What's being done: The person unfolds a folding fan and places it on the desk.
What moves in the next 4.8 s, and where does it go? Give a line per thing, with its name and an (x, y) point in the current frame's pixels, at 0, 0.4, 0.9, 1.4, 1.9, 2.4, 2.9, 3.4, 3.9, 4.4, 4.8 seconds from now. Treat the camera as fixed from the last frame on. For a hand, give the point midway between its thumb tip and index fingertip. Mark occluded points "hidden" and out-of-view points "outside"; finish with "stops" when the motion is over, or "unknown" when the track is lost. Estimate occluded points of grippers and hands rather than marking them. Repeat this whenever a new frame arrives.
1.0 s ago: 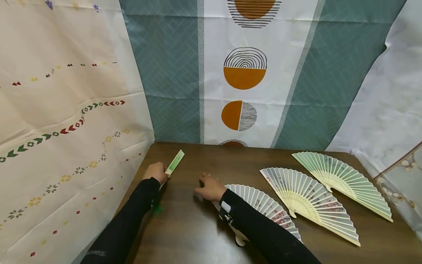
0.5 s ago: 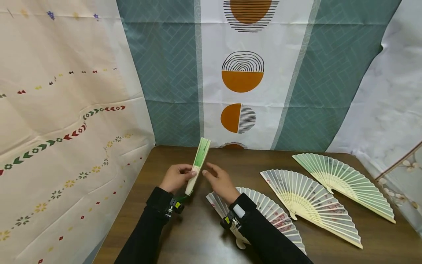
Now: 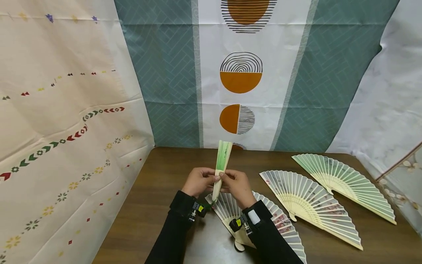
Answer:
green folding fan with tassel: (222, 166) (228, 167) (228, 166) (228, 163) (229, 161) (231, 159) (231, 156) (232, 153) (233, 152) (233, 150) (233, 149)
left hand: (217, 176) (223, 176) (223, 175) (222, 173) (221, 172) (220, 170) (220, 168) (218, 167) stops
right hand: (217, 174) (223, 175) (226, 175) (227, 173) (230, 171) (233, 170) (236, 169) (239, 167) (240, 165) (242, 165) (244, 165)

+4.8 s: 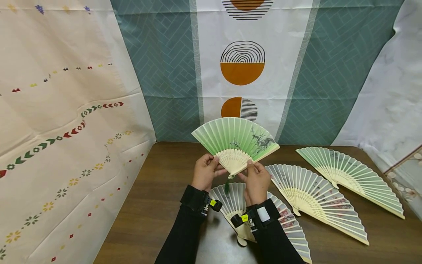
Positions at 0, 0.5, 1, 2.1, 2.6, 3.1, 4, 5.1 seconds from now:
green folding fan with tassel: (235, 144) (235, 142) (236, 140) (236, 137) (236, 136) (236, 135) (235, 134) (182, 164)
left hand: (217, 160) (218, 158) (217, 157) (216, 154) (215, 155) (215, 156) (213, 156) (166, 183)
right hand: (246, 160) (249, 160) (250, 159) (252, 159) (253, 159) (254, 158) (254, 157) (201, 163)

